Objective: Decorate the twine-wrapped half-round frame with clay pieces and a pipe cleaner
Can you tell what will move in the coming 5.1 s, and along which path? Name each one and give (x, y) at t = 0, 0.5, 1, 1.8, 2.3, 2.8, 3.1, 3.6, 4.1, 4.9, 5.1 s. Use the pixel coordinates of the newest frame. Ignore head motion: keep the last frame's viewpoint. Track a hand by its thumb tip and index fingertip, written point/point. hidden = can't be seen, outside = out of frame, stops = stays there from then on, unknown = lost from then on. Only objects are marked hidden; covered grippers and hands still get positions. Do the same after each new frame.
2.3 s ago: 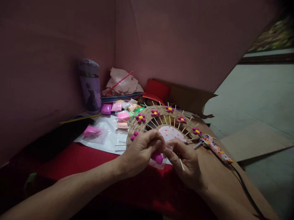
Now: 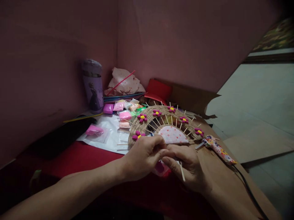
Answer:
small clear bag of magenta clay: (160, 167) (159, 166) (160, 163) (158, 158) (160, 157) (162, 157) (163, 155) (162, 152) (162, 149) stops
thin wooden stick: (182, 171) (178, 171) (186, 170) (175, 173) (190, 167) (191, 164) (193, 160) hidden hidden hidden hidden
left hand: (167, 151)/(164, 156) (164, 151)/(163, 156) (163, 145)/(165, 149) (160, 144)/(165, 148) (162, 138)/(163, 143) (162, 140)/(163, 144) (161, 135)/(163, 139) (162, 136)/(161, 139) (159, 133)/(159, 138) (167, 137)/(161, 137) (166, 142)/(167, 137)
right hand: (163, 159)/(161, 162) (162, 159)/(161, 163) (168, 155)/(171, 164) (163, 156)/(165, 164) (170, 151)/(170, 160) (170, 147)/(170, 155) (173, 145)/(171, 153) (172, 141)/(170, 138) (171, 140)/(171, 141) (170, 141)/(174, 149) (168, 143)/(173, 150)

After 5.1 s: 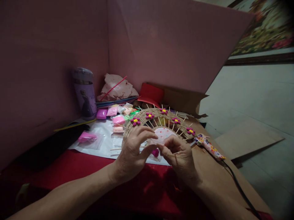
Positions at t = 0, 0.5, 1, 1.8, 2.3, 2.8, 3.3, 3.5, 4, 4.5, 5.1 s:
small clear bag of magenta clay: (155, 152) (156, 155) (157, 150) (159, 134) (158, 140) (156, 139) (158, 139) (158, 138) (157, 138) (156, 139) (158, 136)
thin wooden stick: hidden (172, 163) (171, 154) hidden hidden hidden hidden hidden hidden hidden hidden
left hand: (156, 144)/(158, 139) (159, 148)/(159, 151) (156, 140)/(156, 143) (160, 124)/(158, 127) (158, 132)/(158, 129) (158, 133)/(155, 130) (156, 130)/(154, 132) (156, 130)/(154, 132) (154, 128)/(154, 131) (154, 127)/(154, 131) (155, 130)/(153, 129)
right hand: (159, 145)/(164, 151) (156, 152)/(160, 154) (157, 145)/(157, 144) (162, 128)/(160, 131) (163, 133)/(161, 136) (162, 133)/(160, 137) (163, 134)/(163, 133) (163, 133)/(164, 136) (162, 135)/(162, 131) (164, 133)/(164, 135) (168, 133)/(165, 133)

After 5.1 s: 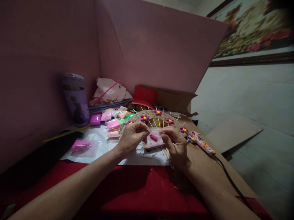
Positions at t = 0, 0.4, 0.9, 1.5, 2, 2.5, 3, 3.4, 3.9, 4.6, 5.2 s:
thin wooden stick: hidden (169, 148) (162, 152) (162, 154) (160, 158) (163, 160) (163, 150) (167, 149) (167, 147) hidden hidden
left hand: (151, 132)/(148, 131) (151, 134)/(153, 135) (154, 138)/(153, 144) (151, 137)/(149, 141) (154, 139)/(150, 146) (153, 139)/(152, 142) (151, 137)/(153, 137) (152, 138)/(164, 134) (150, 133)/(152, 135) (153, 129)/(152, 133) (153, 129)/(153, 133)
right hand: (163, 134)/(160, 134) (157, 139)/(155, 138) (157, 141)/(155, 138) (159, 141)/(159, 142) (158, 143)/(160, 150) (160, 143)/(162, 150) (158, 140)/(158, 141) (160, 137)/(157, 135) (157, 139)/(155, 140) (160, 134)/(160, 130) (159, 134)/(159, 134)

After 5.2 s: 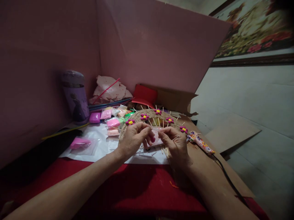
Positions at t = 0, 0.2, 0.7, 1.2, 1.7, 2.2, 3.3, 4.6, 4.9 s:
small clear bag of magenta clay: (154, 138) (154, 138) (154, 140) (154, 141) (154, 142) (155, 144) (154, 142) (154, 145) (154, 145)
left hand: (153, 128)/(153, 132) (153, 128)/(153, 133) (153, 128)/(153, 133) (154, 131)/(155, 133) (156, 133)/(156, 137) (157, 136)/(155, 140) (155, 132)/(154, 136) (157, 135)/(155, 139) (157, 135)/(155, 139)
right hand: (159, 133)/(158, 133) (159, 133)/(159, 134) (160, 133)/(158, 134) (158, 133)/(156, 135) (157, 135)/(157, 137) (156, 137)/(157, 140) (158, 134)/(158, 137) (155, 136)/(156, 141) (155, 137)/(156, 141)

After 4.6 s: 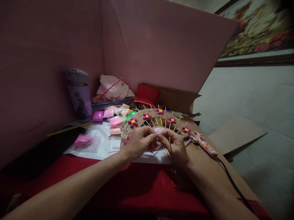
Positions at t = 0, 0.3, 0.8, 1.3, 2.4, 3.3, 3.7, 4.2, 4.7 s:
thin wooden stick: (170, 141) (169, 141) (169, 141) hidden hidden (168, 146) (168, 146) (167, 147) (166, 147)
left hand: (160, 134)/(158, 138) (160, 134)/(157, 138) (161, 131)/(157, 138) (160, 133)/(157, 141) (160, 137)/(157, 139) (158, 139)/(157, 140) (157, 139)/(156, 140) (155, 139)/(156, 142) (152, 140)/(155, 144)
right hand: (158, 135)/(158, 140) (158, 136)/(158, 141) (159, 136)/(159, 142) (162, 134)/(161, 144) (158, 136)/(157, 144) (157, 138)/(157, 146) (157, 138)/(157, 146) (156, 139)/(158, 147) (156, 139)/(158, 148)

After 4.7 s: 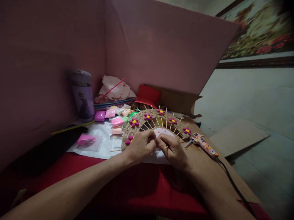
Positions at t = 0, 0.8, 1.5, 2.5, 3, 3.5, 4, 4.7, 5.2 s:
small clear bag of magenta clay: (157, 148) hidden hidden hidden hidden hidden hidden hidden (155, 139)
thin wooden stick: (166, 147) (165, 147) (163, 150) (162, 152) (160, 152) (159, 153) (159, 153) (159, 152) hidden
left hand: (153, 141)/(156, 144) (153, 142)/(156, 145) (154, 143)/(155, 146) (154, 144)/(154, 148) (153, 147)/(154, 148) (151, 148)/(154, 148) (151, 149)/(154, 148) (151, 147)/(154, 148) (147, 137)/(152, 137)
right hand: (157, 139)/(159, 148) (157, 139)/(162, 149) (156, 140)/(162, 150) (156, 142)/(160, 151) (156, 143)/(157, 150) (156, 144)/(157, 151) (156, 144)/(156, 151) (156, 143)/(158, 151) (164, 131)/(164, 141)

